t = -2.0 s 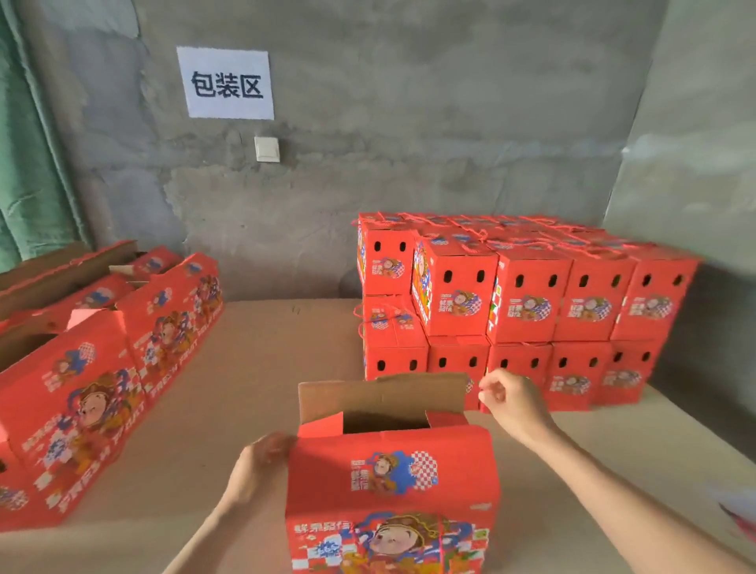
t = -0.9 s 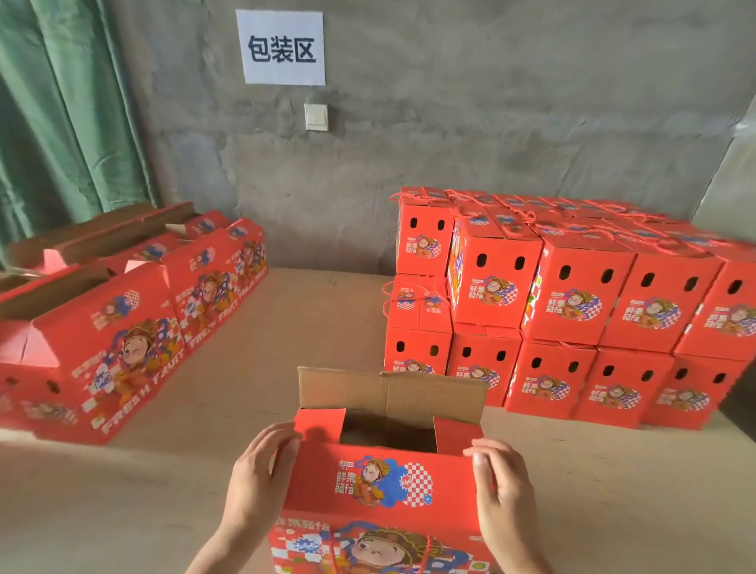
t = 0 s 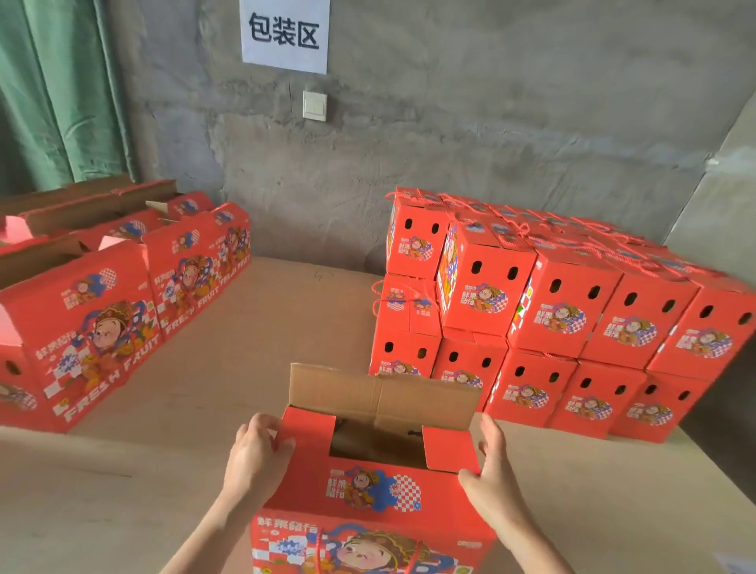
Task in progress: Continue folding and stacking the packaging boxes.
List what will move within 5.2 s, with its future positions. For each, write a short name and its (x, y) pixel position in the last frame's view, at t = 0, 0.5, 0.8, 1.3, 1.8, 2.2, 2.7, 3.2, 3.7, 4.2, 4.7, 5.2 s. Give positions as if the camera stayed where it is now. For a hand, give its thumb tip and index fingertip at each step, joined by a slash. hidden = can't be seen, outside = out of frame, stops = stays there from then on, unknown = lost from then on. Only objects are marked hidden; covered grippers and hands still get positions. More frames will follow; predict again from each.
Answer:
red fruit gift box: (372, 497) (376, 505) (372, 512) (372, 509) (371, 512) (371, 510) (371, 508) (373, 506) (404, 494) (426, 515) (464, 554) (425, 525)
left hand: (286, 437)/(282, 427) (353, 479)/(338, 418) (365, 456)/(339, 418) (393, 457)/(366, 407) (352, 456)/(364, 408) (350, 449)/(367, 412) (349, 437)/(369, 409) (384, 508)/(361, 465) (365, 442)/(349, 403) (349, 481)/(365, 536) (420, 362)/(410, 382) (385, 478)/(387, 455)
right hand: (465, 468)/(474, 413) (438, 487)/(444, 437) (444, 453)/(431, 425) (443, 458)/(429, 426) (443, 460)/(427, 429) (445, 463)/(427, 439) (438, 457)/(417, 430) (439, 441)/(426, 421) (450, 486)/(463, 448) (472, 462)/(430, 485) (419, 416)/(408, 417) (422, 395)/(428, 393)

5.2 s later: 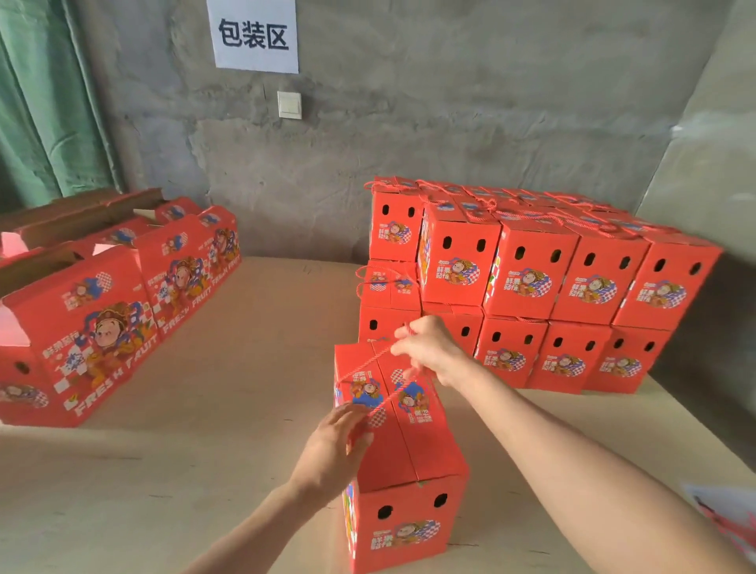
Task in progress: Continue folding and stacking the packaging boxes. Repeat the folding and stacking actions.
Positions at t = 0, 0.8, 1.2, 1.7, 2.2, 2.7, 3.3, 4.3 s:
red fruit gift box: (399, 459) (370, 395) (371, 286) (400, 260) (397, 264) (398, 262) (403, 258) (403, 258)
red fruit gift box: (77, 337) (77, 337) (77, 337) (77, 337) (77, 337) (77, 337) (77, 337) (13, 323)
left hand: (367, 428)/(369, 411) (333, 420)/(355, 339) (344, 304)/(334, 249) (388, 249)/(369, 217) (369, 264)/(373, 241) (358, 290)/(368, 269) (148, 364)/(166, 352) outside
right hand: (393, 353)/(398, 350) (359, 233)/(352, 234) (351, 141)/(347, 149) (392, 190)/(415, 185) (379, 233)/(386, 210) (384, 232)/(384, 211) (169, 342)/(159, 332) (53, 318)/(67, 312)

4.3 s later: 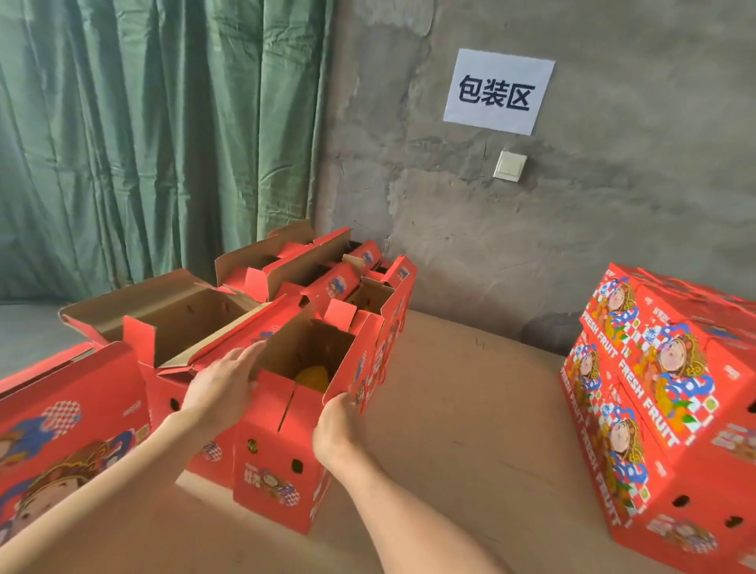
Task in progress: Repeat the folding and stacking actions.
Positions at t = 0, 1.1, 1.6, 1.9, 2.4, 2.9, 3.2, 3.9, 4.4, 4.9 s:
red fruit gift box: (301, 414) outside outside outside outside outside outside outside outside outside
left hand: (258, 378)/(262, 333) (540, 554)/(539, 570) unknown
right hand: (337, 416)/(339, 403) outside unknown

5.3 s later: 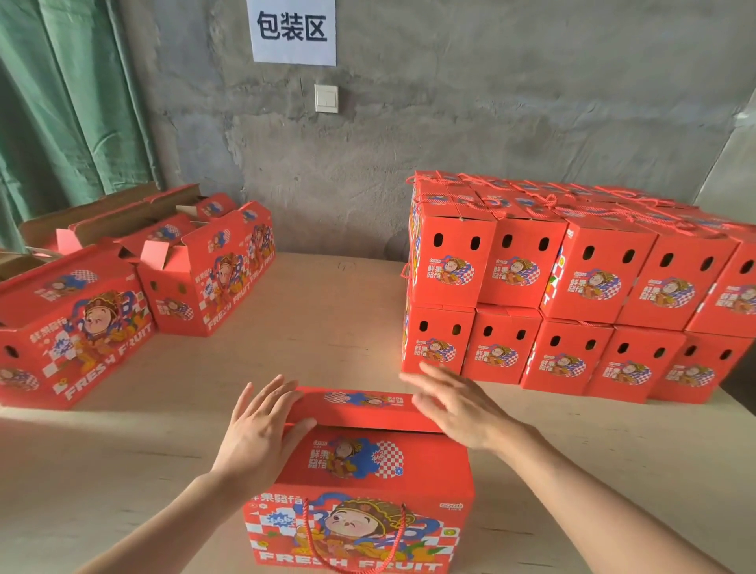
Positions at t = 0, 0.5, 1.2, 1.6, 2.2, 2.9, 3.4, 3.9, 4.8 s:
red fruit gift box: (358, 485) (355, 482) (354, 482) (355, 483) (354, 479) (358, 483) (365, 482) (367, 465) (376, 469)
left hand: (317, 416)/(303, 395) (334, 432)/(312, 393) (329, 425)/(332, 378) (352, 428)/(338, 383) (352, 409)/(353, 380) (334, 403)/(333, 370) (359, 446)/(334, 410) (346, 374)/(339, 350) (337, 446)/(351, 466)
right hand: (411, 397)/(400, 373) (408, 425)/(396, 392) (405, 426)/(390, 392) (403, 427)/(390, 393) (404, 415)/(391, 394) (418, 411)/(403, 392) (446, 433)/(433, 410) (373, 497)/(411, 435) (437, 477)/(413, 471)

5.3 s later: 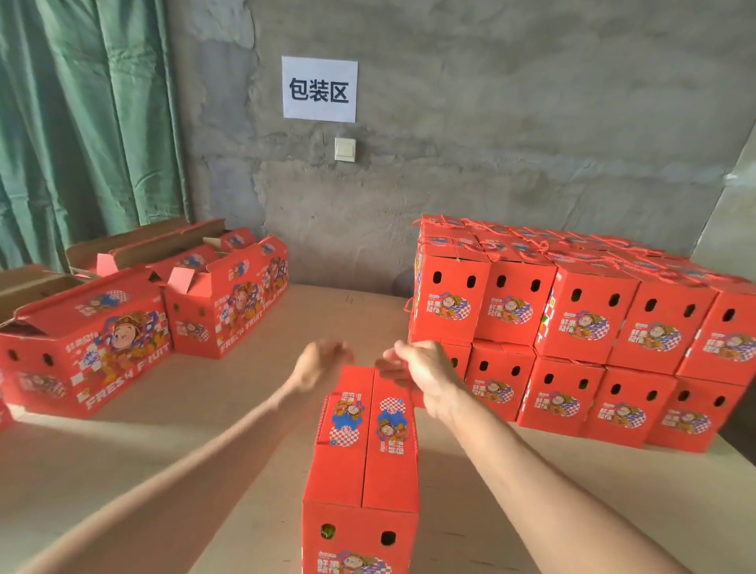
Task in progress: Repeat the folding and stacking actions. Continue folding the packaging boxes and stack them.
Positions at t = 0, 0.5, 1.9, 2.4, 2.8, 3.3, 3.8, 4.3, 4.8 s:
red fruit gift box: (363, 476) (372, 477) (373, 384) (386, 351) (387, 333) (398, 304) (399, 294) (393, 298) (393, 298)
right hand: (398, 346)/(385, 357) (358, 369)/(359, 375) (372, 384)/(356, 355) (391, 338)/(381, 319) (368, 326)/(370, 318) (376, 309)/(383, 284) (360, 291)/(362, 273) (210, 329)/(202, 310) (180, 319)/(196, 309)

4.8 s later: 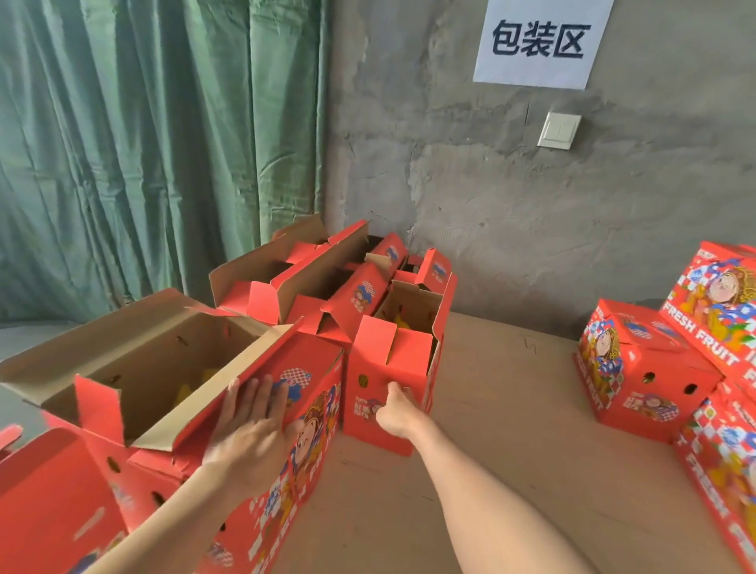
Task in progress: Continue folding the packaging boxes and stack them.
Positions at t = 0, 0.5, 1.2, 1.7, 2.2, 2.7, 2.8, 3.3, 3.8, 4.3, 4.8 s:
red fruit gift box: (396, 367) (425, 433) outside outside outside outside outside outside outside outside outside
left hand: (297, 408)/(282, 368) (292, 422)/(293, 369) (577, 562)/outside outside outside outside outside outside outside outside outside
right hand: (379, 409)/(389, 385) (466, 466)/(467, 490) outside outside outside outside outside outside outside outside outside

